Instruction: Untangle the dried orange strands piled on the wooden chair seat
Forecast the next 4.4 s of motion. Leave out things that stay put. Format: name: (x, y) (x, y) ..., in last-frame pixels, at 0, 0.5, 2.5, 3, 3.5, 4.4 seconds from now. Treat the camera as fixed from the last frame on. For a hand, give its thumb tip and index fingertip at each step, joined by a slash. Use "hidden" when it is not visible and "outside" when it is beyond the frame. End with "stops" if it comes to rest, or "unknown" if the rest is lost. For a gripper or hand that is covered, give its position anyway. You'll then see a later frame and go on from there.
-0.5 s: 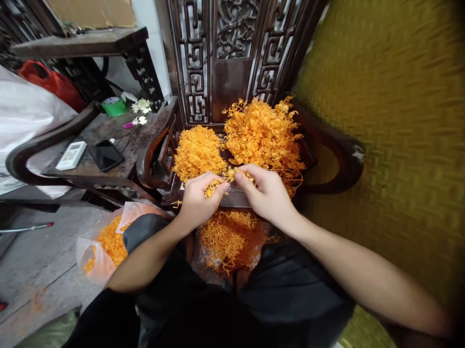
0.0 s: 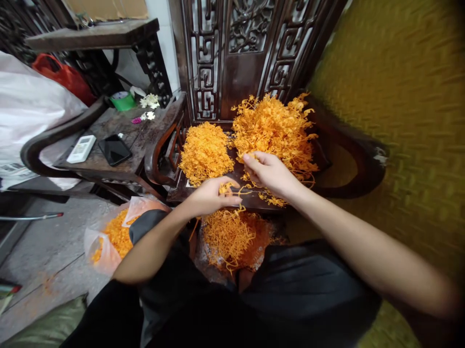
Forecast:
small tangle of orange strands: (230, 189) (216, 182) hidden (245, 249) (247, 251) hidden
left hand: (240, 199)/(238, 191) (227, 191)/(222, 198) unknown
right hand: (238, 157)/(250, 174) (223, 182)/(217, 184) unknown

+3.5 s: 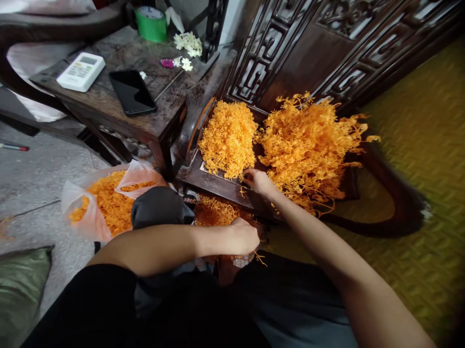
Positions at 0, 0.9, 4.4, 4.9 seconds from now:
left hand: (245, 242)/(245, 247) (239, 193)/(235, 191) (244, 147)/(241, 121) (243, 139)/(240, 119)
right hand: (245, 179)/(244, 175) (272, 206)/(274, 204) (318, 213)/(317, 208) (329, 205)/(319, 192)

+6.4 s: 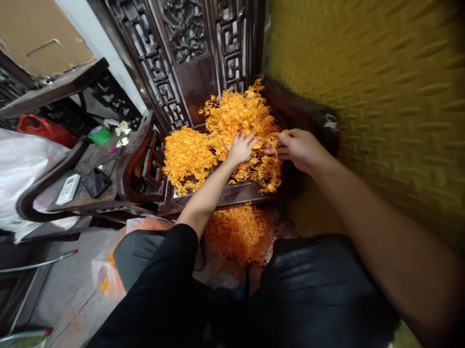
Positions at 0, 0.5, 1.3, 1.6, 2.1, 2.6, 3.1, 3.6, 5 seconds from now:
branching dried orange sprig: (272, 155) (337, 95) (214, 196) (186, 173) (198, 184) (195, 189) (188, 202) (190, 206) (178, 195)
left hand: (255, 142)/(256, 133) (258, 156)/(256, 139) (224, 194)/(225, 177) (188, 175)/(190, 156) (214, 326)/(235, 292) (195, 192)/(195, 188) (185, 198)/(192, 182) (179, 206)/(185, 187) (164, 194)/(167, 189)
right hand: (280, 135)/(273, 141) (349, 77)/(370, 80) (188, 176)/(180, 152) (185, 170)/(189, 153) (204, 181)/(207, 175) (189, 201)/(185, 167) (188, 192)/(200, 192) (204, 161)/(208, 169) (182, 162)/(190, 165)

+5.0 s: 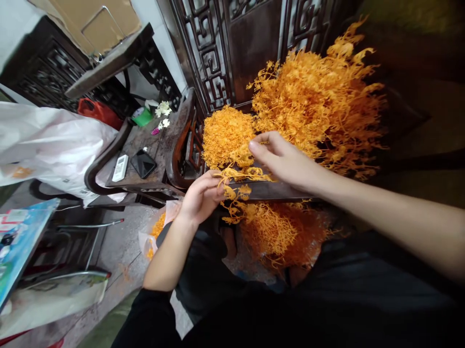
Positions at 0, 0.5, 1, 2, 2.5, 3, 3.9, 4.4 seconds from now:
branching dried orange sprig: (236, 184) (240, 190) (225, 217) (217, 205) (231, 216) (231, 214) (232, 191) (230, 198)
left hand: (220, 182)/(222, 176) (227, 183)/(226, 183) (223, 184)/(216, 184) (207, 177)/(202, 178) (231, 183)/(223, 184) (228, 177)/(220, 178) (231, 185)/(217, 173) (226, 191)/(199, 180)
right hand: (249, 142)/(248, 147) (246, 156)/(239, 142) unknown

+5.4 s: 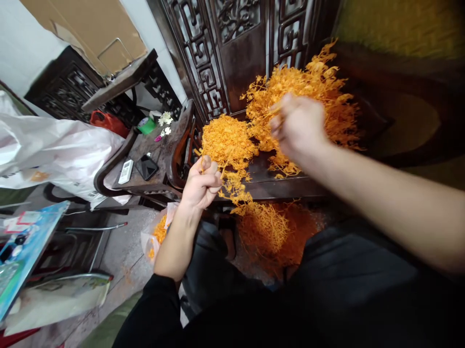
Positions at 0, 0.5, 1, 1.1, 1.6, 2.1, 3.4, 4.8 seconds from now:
branching dried orange sprig: (232, 191) (232, 178) (229, 169) (229, 171) (230, 172) (226, 187) (247, 169) (231, 178)
left hand: (222, 183)/(200, 171) (223, 169)/(198, 168) (237, 161)/(236, 165) (239, 164)/(239, 170) (239, 169)/(228, 181) (207, 160)/(200, 172) (246, 209)/(230, 202) (235, 181)/(233, 188)
right hand: (285, 93)/(282, 107) (237, 150)/(235, 154) (236, 144)/(238, 150) (233, 146)/(237, 152) (230, 157)/(233, 160) (224, 168)/(228, 177) (240, 141)/(247, 153) (243, 176)/(251, 182)

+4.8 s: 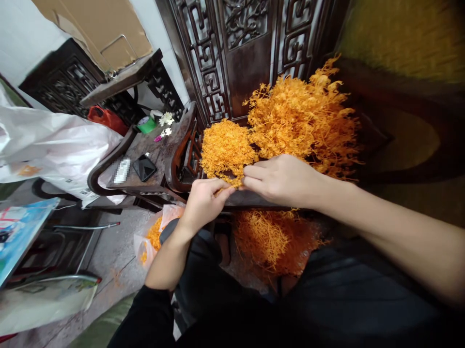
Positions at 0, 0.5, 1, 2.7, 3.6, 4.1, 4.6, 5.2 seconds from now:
branching dried orange sprig: (232, 184) (206, 200) (209, 203) (244, 187) (232, 183) (230, 181) (215, 177) (216, 174)
left hand: (236, 187)/(234, 194) (228, 185)/(220, 192) (224, 184)/(215, 191) (202, 159)/(200, 162) (246, 181)/(238, 176) (225, 170)/(222, 168) (223, 163)/(213, 164) (220, 161)/(213, 162)
right hand: (245, 183)/(253, 189) (256, 149)/(269, 147) (278, 114)/(286, 120) (239, 154)/(221, 165) (228, 173)/(235, 168) (277, 125)/(270, 127) (221, 198)/(229, 205) (225, 187)/(228, 166)

